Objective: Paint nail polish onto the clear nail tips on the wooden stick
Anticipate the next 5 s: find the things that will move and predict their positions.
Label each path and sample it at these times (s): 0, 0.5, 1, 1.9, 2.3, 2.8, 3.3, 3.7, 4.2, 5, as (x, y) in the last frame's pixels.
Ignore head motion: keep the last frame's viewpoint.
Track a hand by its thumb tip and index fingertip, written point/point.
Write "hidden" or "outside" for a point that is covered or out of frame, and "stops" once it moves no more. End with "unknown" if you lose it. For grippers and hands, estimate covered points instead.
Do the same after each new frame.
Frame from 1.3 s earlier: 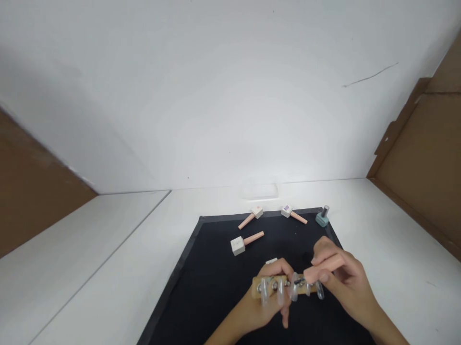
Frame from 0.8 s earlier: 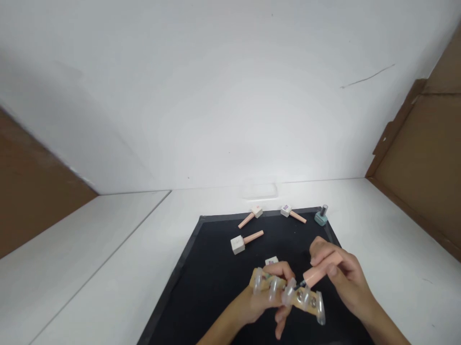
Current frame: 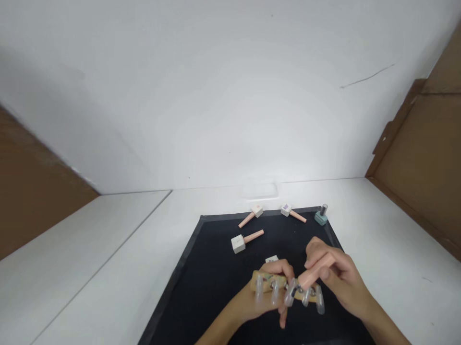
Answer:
wooden stick with clear nail tips: (287, 289) (286, 289) (286, 287) (287, 287) (288, 287) (289, 284) (286, 279) (285, 284) (285, 284) (287, 292)
peach nail polish brush cap: (316, 271) (315, 266) (316, 267) (314, 267) (317, 265) (311, 267) (314, 266) (312, 267) (311, 263) (312, 267)
left hand: (294, 302)/(285, 290) (297, 303)/(286, 292) (297, 300)/(286, 289) (308, 305)/(290, 292) (310, 303)/(291, 294) (307, 294)/(288, 286) (294, 285)/(287, 281) (292, 291)/(285, 284) (289, 289)/(285, 283) (290, 299)/(289, 289)
right hand: (320, 268)/(307, 274) (319, 262)/(309, 269) (320, 266)/(308, 270) (316, 267)/(306, 271) (316, 262)/(307, 271) (312, 264)/(305, 272) (314, 265)/(303, 268) (312, 261)/(303, 268) (311, 255)/(302, 266) (312, 257)/(303, 272)

